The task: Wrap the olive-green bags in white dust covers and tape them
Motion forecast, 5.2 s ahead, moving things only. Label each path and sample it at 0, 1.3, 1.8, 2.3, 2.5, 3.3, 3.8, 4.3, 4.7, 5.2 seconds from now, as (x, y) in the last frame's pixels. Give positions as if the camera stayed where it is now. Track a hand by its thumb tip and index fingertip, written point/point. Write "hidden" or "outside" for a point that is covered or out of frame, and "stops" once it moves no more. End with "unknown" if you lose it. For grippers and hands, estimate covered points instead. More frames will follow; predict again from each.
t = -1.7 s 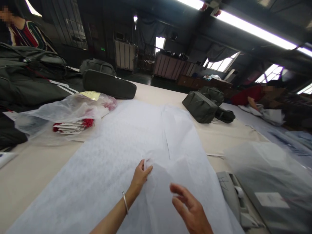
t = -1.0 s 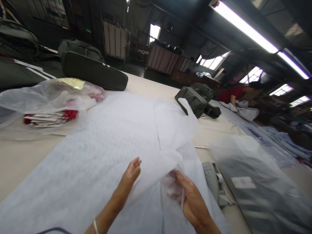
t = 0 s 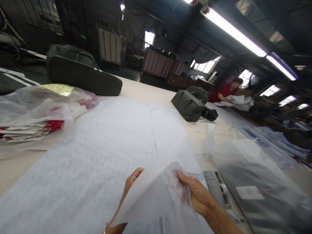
white translucent dust cover: (156, 198) (162, 173) (167, 177) (164, 169) (156, 161) (143, 150) (141, 147) (137, 147) (139, 147) (140, 143)
left hand: (148, 177)/(148, 174) (137, 146)/(137, 152) (139, 146)/(137, 152) (139, 147)/(138, 154) (139, 145)/(138, 153) (137, 143)/(134, 134) (122, 153)/(125, 143) (124, 153)/(125, 146) (131, 148)/(132, 145) (130, 143)/(129, 146)
right hand: (177, 172)/(176, 172) (185, 182)/(188, 169) unknown

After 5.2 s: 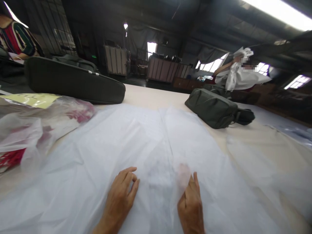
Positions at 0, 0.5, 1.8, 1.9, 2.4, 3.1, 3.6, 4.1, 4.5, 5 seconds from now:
white translucent dust cover: (154, 179) (154, 174) (153, 172) stops
left hand: (135, 179)/(135, 184) (145, 193)/(154, 174) (157, 166)/(152, 158) (155, 161)/(150, 155) (157, 153)/(158, 150) (150, 162)/(146, 148) (144, 161)/(137, 149) (144, 164)/(137, 151) (150, 160)/(153, 152) (154, 162)/(156, 151)
right hand: (188, 189)/(182, 168) (162, 160)/(161, 150) (155, 156)/(162, 147) (154, 156)/(163, 147) (160, 156)/(163, 147) (163, 158)/(163, 148) (162, 155)/(170, 144) (165, 160)/(161, 147) (164, 159)/(161, 147) (165, 158)/(165, 146)

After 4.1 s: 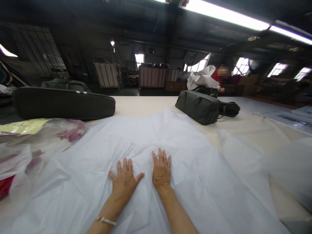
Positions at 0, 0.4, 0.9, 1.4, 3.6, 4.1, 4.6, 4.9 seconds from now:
white translucent dust cover: (148, 177) (148, 178) (150, 178) (152, 178) (156, 184) stops
piece of clear tape: hidden hidden hidden hidden outside outside (216, 204) (155, 158)
left hand: (138, 172)/(130, 160) (142, 167)/(145, 159) (147, 169)/(149, 157) (152, 168)/(151, 157) (132, 162)/(142, 149) (181, 178)/(175, 163) (155, 175)/(153, 161) (157, 175)/(154, 161)
right hand: (158, 164)/(153, 152) (157, 163)/(153, 152) (157, 162)/(156, 151) (159, 164)/(159, 158) outside unknown

